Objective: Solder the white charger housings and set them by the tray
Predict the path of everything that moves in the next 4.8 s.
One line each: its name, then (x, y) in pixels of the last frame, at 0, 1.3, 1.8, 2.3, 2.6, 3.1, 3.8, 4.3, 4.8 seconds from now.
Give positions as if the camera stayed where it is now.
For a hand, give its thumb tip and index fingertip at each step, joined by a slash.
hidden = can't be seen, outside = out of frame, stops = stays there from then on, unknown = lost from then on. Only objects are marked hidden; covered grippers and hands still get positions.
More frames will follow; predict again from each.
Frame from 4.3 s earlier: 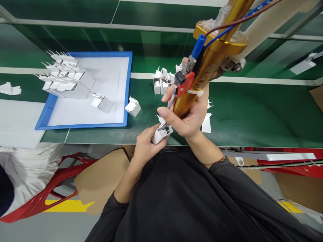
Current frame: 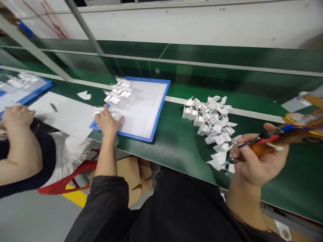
white charger housing: (113, 114) (121, 115) stops
white charger housing: hidden (170, 145) (176, 151) (181, 158) (185, 161) (188, 164) (188, 164) (194, 166) (196, 165)
left hand: (125, 116)/(107, 105) (170, 153)/(172, 132) outside unknown
right hand: (238, 146)/(268, 128) (241, 147)/(264, 136) (254, 142)/(261, 140) (219, 163)/(236, 148) (182, 159)/(199, 130) (214, 152)/(234, 146) (202, 154)/(225, 136) (207, 157)/(228, 149) (210, 165)/(228, 119)

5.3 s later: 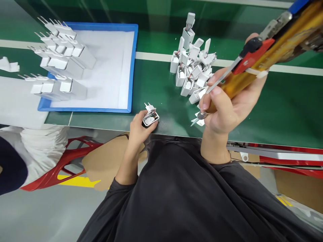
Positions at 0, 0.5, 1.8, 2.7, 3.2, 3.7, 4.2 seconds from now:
white charger housing: (150, 118) (149, 113) (100, 81) (106, 86) stops
white charger housing: hidden hidden outside (162, 75) (157, 108) (170, 120) (174, 120)
left hand: (157, 123)/(151, 114) (149, 115)/(149, 104) (112, 83)/(68, 51) (155, 105)/(156, 75) (161, 116)/(155, 110) (169, 127)/(167, 116) (171, 128)/(169, 117)
right hand: (222, 89)/(246, 59) (217, 87)/(250, 58) (221, 91)/(240, 74) (226, 92)/(255, 62) (216, 93)/(237, 70) (178, 84)/(206, 62) (183, 86)/(204, 66)

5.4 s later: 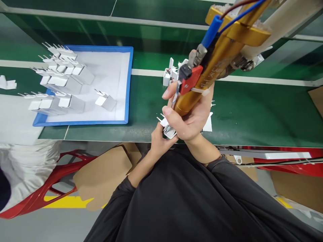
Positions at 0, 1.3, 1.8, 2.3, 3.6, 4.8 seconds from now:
white charger housing: (169, 130) (148, 122) (148, 124) (121, 106) (109, 104) (109, 104)
white charger housing: hidden hidden hidden hidden (151, 111) (162, 133)
left hand: (178, 134)/(171, 125) (150, 122)/(149, 112) (153, 124)/(148, 119) (133, 111)/(119, 103) (148, 119)/(152, 103) (165, 138)/(163, 130)

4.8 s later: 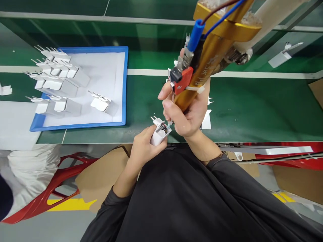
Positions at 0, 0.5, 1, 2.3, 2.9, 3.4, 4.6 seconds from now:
white charger housing: (160, 133) (160, 133) (159, 134) (167, 131) (158, 125) (146, 123) (114, 110)
left hand: (163, 138)/(161, 130) (162, 138)/(161, 131) (163, 139)/(160, 131) (176, 134)/(166, 127) (162, 130)/(156, 125) (148, 123)/(148, 112) (121, 110)/(108, 102)
right hand: (164, 104)/(179, 89) (157, 108)/(178, 83) (155, 114)/(177, 90) (162, 108)/(172, 92) (167, 119)/(185, 71) (184, 105)/(207, 72) (190, 106)/(212, 78)

